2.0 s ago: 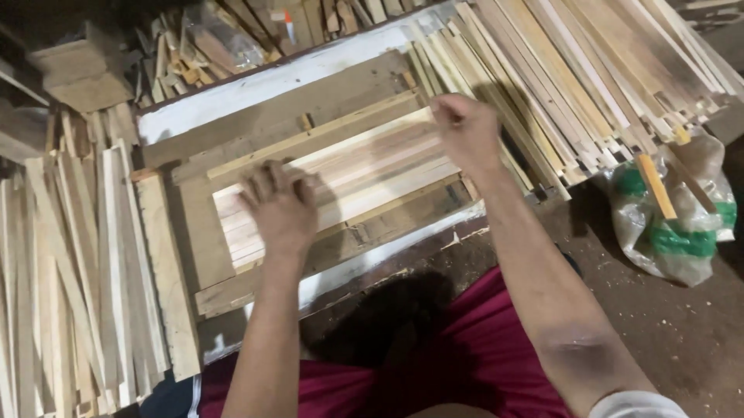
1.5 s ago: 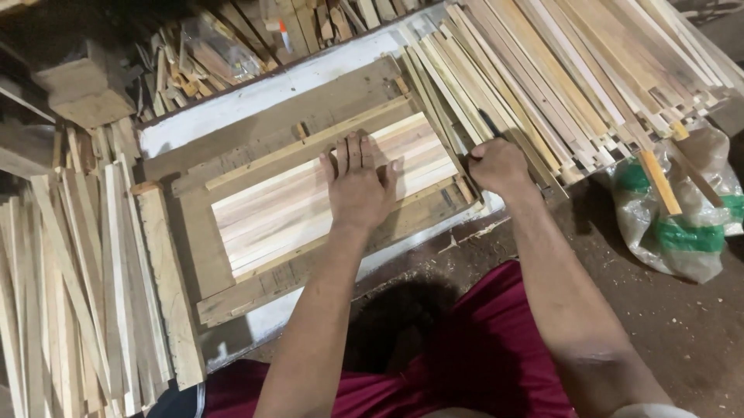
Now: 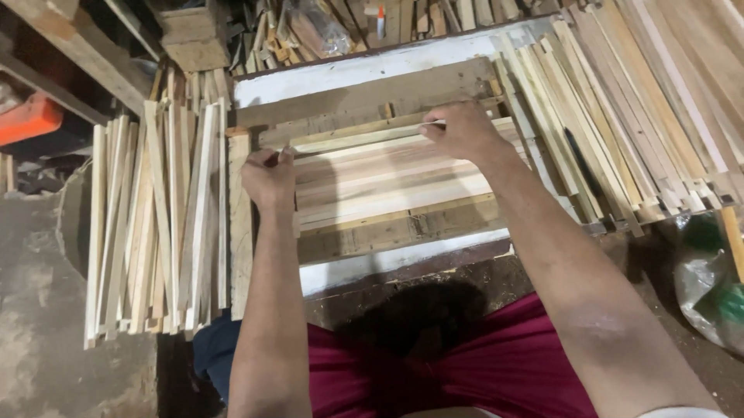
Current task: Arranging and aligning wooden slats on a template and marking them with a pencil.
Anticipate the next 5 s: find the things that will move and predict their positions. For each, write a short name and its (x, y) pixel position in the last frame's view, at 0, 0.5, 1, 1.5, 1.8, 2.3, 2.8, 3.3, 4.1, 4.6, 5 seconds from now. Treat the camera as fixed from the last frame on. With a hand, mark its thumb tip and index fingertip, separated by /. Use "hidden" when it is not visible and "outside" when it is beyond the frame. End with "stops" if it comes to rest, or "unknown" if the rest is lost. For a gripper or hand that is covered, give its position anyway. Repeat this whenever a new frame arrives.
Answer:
pale greenish wooden slat: (389, 135) (394, 134) (411, 143) stops
pale yellow wooden slat: hidden hidden (537, 104) (540, 107) (536, 106) (558, 100) (426, 134) (400, 133) (394, 140) (409, 138) (409, 138)
cream wooden slat: hidden hidden hidden hidden hidden hidden hidden hidden (534, 111) (543, 110) (551, 92)
left hand: (289, 152)/(275, 153) (301, 160)/(295, 154) (329, 161)/(307, 149) (333, 168)/(314, 152) (332, 170)/(314, 154) (464, 167)/(456, 140) (429, 129)/(424, 128) (297, 146)/(289, 145) (385, 158)/(358, 136) (501, 163)/(474, 132) (503, 162)/(476, 132)
right hand: (428, 132)/(426, 124) (442, 127)/(442, 122) (540, 163)/(540, 159) (530, 156)/(534, 150) (525, 152)/(531, 147) (561, 146)/(555, 142) (493, 169)/(489, 154) (436, 129)/(433, 128) (465, 133)/(462, 119) (550, 162)/(560, 162) (568, 143)/(566, 139)

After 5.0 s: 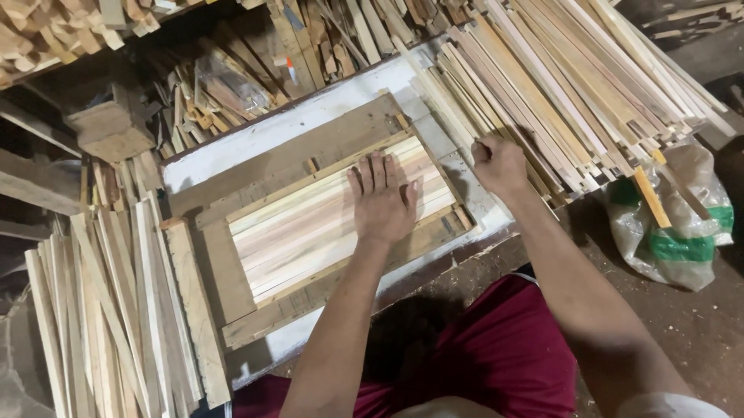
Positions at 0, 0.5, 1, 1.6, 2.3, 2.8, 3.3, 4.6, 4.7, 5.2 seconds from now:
cream wooden slat: (445, 107) (319, 166) (307, 173) (315, 174) (301, 173) (314, 178) (310, 180) (305, 181) (308, 179) (309, 176)
left hand: (415, 184)/(388, 160) (221, 175)/(216, 172) (205, 203)/(200, 203) (222, 208)/(224, 222) (212, 197)/(200, 200) (230, 217)/(223, 219) (222, 218)/(226, 223) (225, 222)/(226, 225) (226, 224)/(225, 230) (227, 223)/(231, 230)
right hand: (475, 147)/(475, 142) (385, 156)/(383, 149) (350, 155)/(352, 149) (359, 157)/(355, 150) (359, 155)/(355, 148) (361, 162)/(358, 156) (356, 166)/(354, 156) (351, 162)/(354, 161) (351, 171)/(353, 158) (367, 160)/(405, 130)

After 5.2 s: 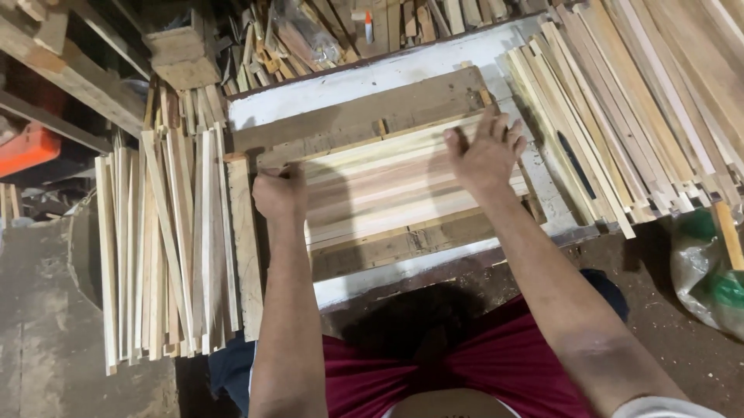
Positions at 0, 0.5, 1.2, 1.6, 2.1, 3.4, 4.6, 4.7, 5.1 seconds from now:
dark pencil: (575, 164) (575, 164) (576, 155) (579, 160) (455, 172) (414, 253) (444, 259) stops
flat wooden straightedge: (245, 245) (245, 245) (245, 245) (245, 245) (241, 223) (373, 177) (397, 178) stops
left hand: (290, 171)/(292, 179) (312, 169)/(297, 162) (490, 183)/(463, 147) (465, 191)/(447, 155) (268, 225)/(229, 230) (385, 170)/(367, 161) (402, 188)/(383, 144) stops
right hand: (446, 132)/(492, 107) (456, 122)/(491, 108) (572, 165)/(575, 162) (586, 146)/(595, 162) (457, 154)/(448, 145) (397, 259)/(409, 278) (415, 257)/(416, 274) stops

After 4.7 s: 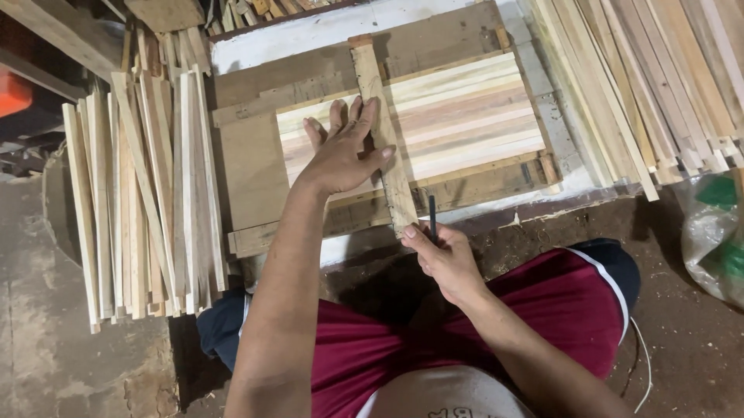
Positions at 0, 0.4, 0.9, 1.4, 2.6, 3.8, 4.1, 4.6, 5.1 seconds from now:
dark pencil: (432, 226) (431, 227) (468, 126) (413, 91) (443, 182) (476, 187) (429, 219) (548, 186) (569, 187)
flat wooden straightedge: (384, 137) (383, 137) (384, 138) (382, 140) (385, 141) (386, 142) (391, 138) (511, 109) (525, 104)
left hand: (392, 149)/(372, 100) (391, 149)/(371, 99) (394, 148)/(373, 100) (392, 150)/(369, 100) (393, 151)/(373, 101) (393, 152)/(371, 102) (398, 145)/(372, 101) (516, 127)/(488, 73) (530, 138)/(499, 67)
right hand: (403, 225)/(405, 242) (404, 224)/(403, 239) (447, 112)/(430, 119) (394, 88)/(387, 92) (423, 182)/(414, 193) (448, 174)/(435, 198) (409, 228)/(432, 250) (522, 190)/(520, 212) (539, 186)/(538, 210)

